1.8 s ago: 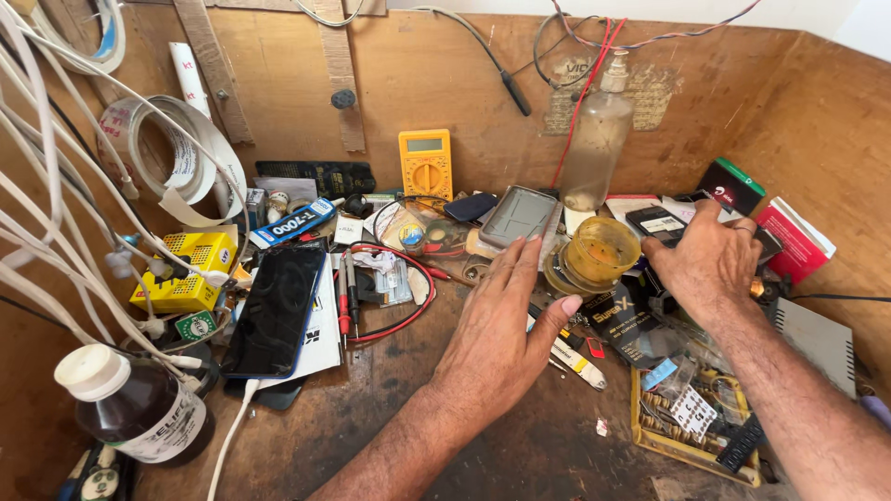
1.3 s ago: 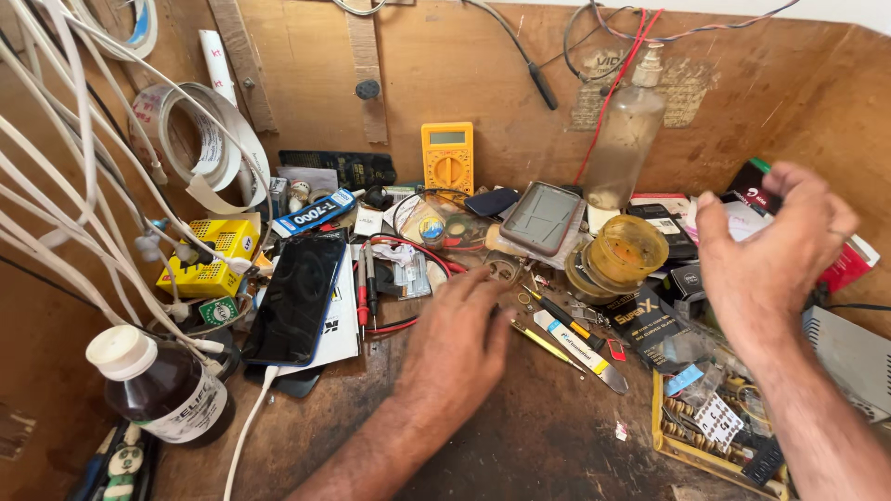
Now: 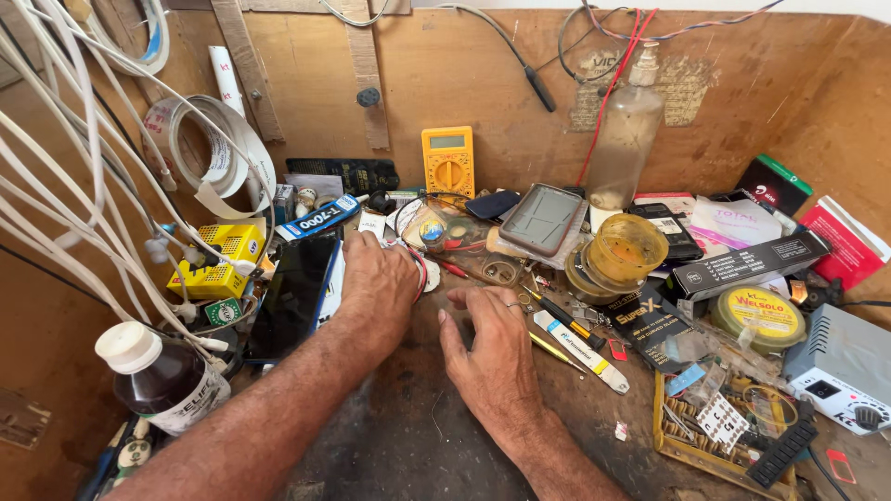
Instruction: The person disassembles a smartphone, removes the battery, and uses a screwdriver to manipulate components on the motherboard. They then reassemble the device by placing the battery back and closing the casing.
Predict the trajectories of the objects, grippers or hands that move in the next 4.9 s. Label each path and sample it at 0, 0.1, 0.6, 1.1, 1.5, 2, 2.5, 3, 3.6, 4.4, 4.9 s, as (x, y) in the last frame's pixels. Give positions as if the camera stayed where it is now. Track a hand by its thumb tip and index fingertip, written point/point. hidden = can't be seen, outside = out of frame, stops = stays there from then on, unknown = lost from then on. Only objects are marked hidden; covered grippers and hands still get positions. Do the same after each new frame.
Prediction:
black keypad phone: hidden hidden (384, 257) (395, 260) (439, 259) (469, 270) (441, 270) (426, 289) stops
black phone back cover: hidden hidden hidden hidden hidden hidden (438, 272) (423, 291) stops
left hand: (387, 297)/(385, 279) (386, 279)/(382, 264) (385, 240)/(384, 214) (388, 230)/(380, 208) (420, 227)/(420, 211) (408, 225)/(374, 185) (441, 260)/(419, 226) (429, 279)/(400, 241) (431, 290)/(402, 240) (436, 297)/(403, 248) (429, 297)/(403, 250)
right hand: (444, 318)/(453, 298) (445, 318)/(454, 299) (448, 317)/(456, 299) (447, 318)/(455, 301) (443, 298)/(473, 267) (462, 297)/(480, 273) (442, 306)/(456, 275) (448, 316)/(446, 295) (453, 321)/(454, 299) (449, 321)/(451, 301) (448, 327)/(448, 298)

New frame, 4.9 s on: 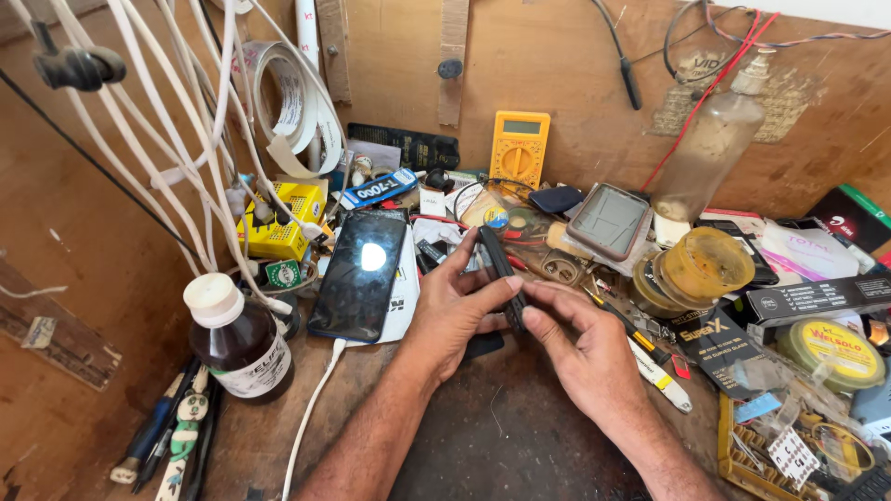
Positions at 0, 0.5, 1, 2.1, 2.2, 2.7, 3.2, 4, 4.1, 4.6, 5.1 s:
black keypad phone: (503, 277) (515, 277) (509, 272) (526, 281) (526, 281) (507, 269) (505, 274) (505, 279) (505, 278) (502, 275) (508, 281)
black phone back cover: (500, 278) (512, 279) (509, 272) (526, 281) (526, 281) (509, 268) (507, 273) (505, 279) (505, 278) (502, 275) (508, 281)
left hand: (513, 282)/(477, 230) (524, 279)/(489, 232) (503, 266)/(491, 227) (517, 271)/(521, 242) (516, 270)/(521, 241) (491, 256)/(503, 240) (492, 258)/(503, 249) (498, 266)/(504, 250) (496, 263)/(504, 251) (488, 262)/(486, 228) (481, 251)/(500, 237)
right hand: (527, 315)/(526, 285) (552, 309)/(543, 286) (551, 304)/(546, 276) (564, 298)/(558, 284) (560, 296)/(555, 282) (558, 297)/(552, 275) (542, 308)/(540, 281) (569, 302)/(553, 301) (565, 304)/(549, 299) (543, 315)/(530, 300) (545, 316)/(536, 289)

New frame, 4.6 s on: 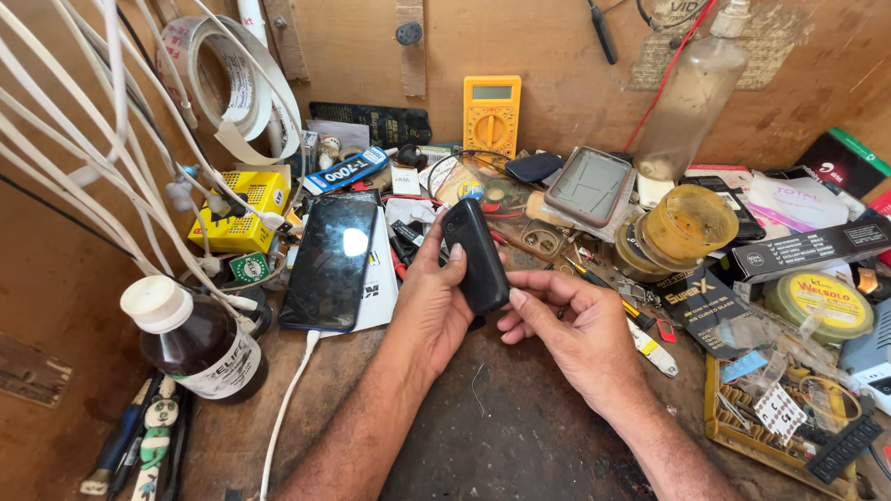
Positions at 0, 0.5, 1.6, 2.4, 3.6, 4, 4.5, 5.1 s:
black keypad phone: (475, 256) (480, 262) (488, 260) (493, 265) (471, 261) (468, 260) (475, 264) (487, 283)
black phone back cover: (475, 256) (480, 262) (491, 260) (495, 265) (473, 260) (471, 259) (479, 262) (516, 233)
left hand: (459, 243)/(455, 207) (449, 233)/(470, 216) (496, 257)/(485, 223) (501, 261)/(455, 212) (466, 240)/(469, 222) (461, 238)/(471, 230) (470, 245)/(473, 230) (470, 254)/(496, 240)
right hand: (519, 296)/(506, 280) (521, 296)/(511, 268) (516, 311)/(516, 276) (527, 308)/(534, 214) (509, 303)/(508, 280) (506, 304)/(507, 271) (514, 305)/(511, 274) (559, 267)/(563, 246)

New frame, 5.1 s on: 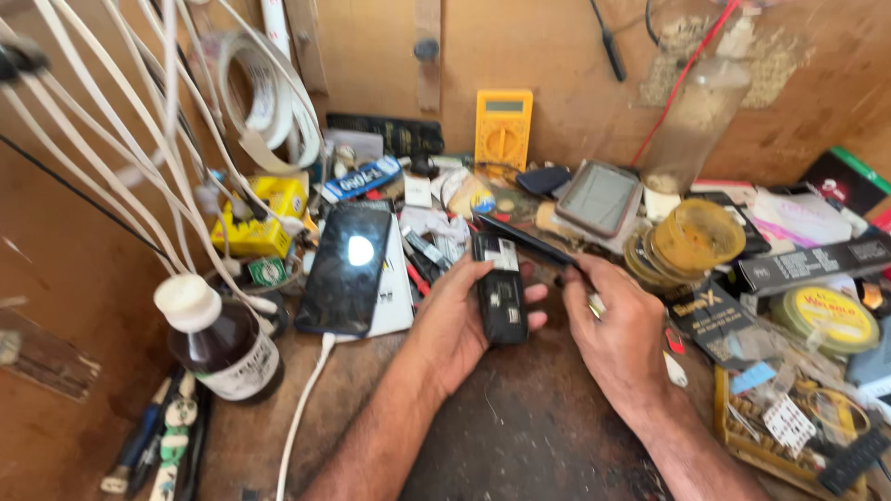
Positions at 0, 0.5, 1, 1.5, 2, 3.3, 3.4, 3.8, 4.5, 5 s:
black keypad phone: (500, 289) (498, 284) (493, 281) (488, 277) (544, 285) (572, 262) (562, 272) (527, 301) (527, 319) (522, 292)
black phone back cover: (529, 241) (557, 258) (567, 242) (488, 272) (544, 285) (572, 262) (562, 272) (527, 301) (527, 319) (522, 292)
left hand: (484, 260)/(509, 248) (463, 244)/(504, 232) (458, 246)/(495, 229) (495, 260)/(500, 240) (551, 293)/(522, 226) (539, 281)/(528, 283) (532, 271)/(523, 259) (517, 285)/(512, 278) (509, 279)/(511, 255) (490, 255)/(490, 240)
right hand: (570, 275)/(575, 254) (578, 272)/(588, 255) (593, 275)/(604, 256) (502, 335)/(506, 295) (585, 243)/(569, 241) (566, 274)/(564, 256) (571, 277)/(565, 261) (533, 297)/(531, 303) (542, 285)/(533, 305) (536, 278)/(531, 290)

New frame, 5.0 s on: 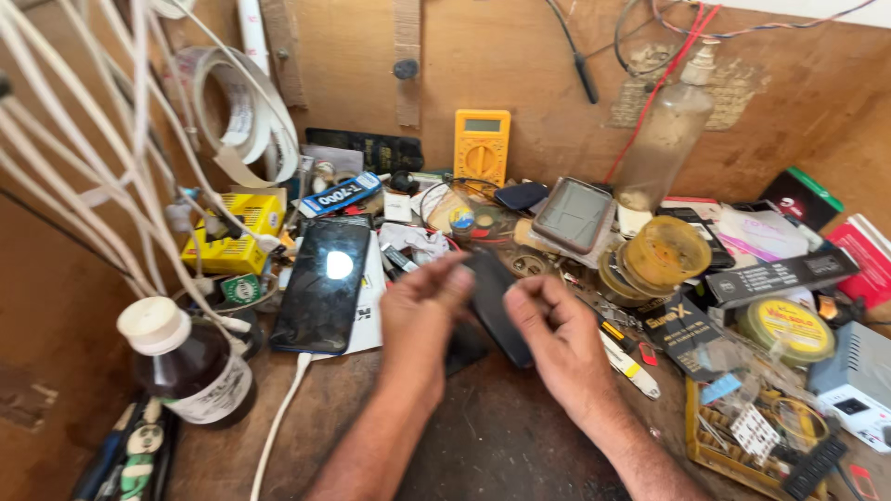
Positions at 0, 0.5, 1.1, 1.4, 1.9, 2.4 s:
black keypad phone: (501, 308) (485, 295) (603, 253) (770, 177) (710, 234) hidden
black phone back cover: (501, 308) (485, 295) (603, 253) (770, 177) (710, 234) hidden
left hand: (469, 272)/(469, 257) (474, 269)/(465, 255) (487, 263)/(484, 247) (506, 277)/(497, 260) (515, 287)/(509, 268) (510, 294)/(506, 280)
right hand: (514, 295)/(509, 306) (493, 321)/(502, 313) (636, 252)/(630, 231) (792, 179)/(789, 163) (707, 246)/(708, 232) unknown

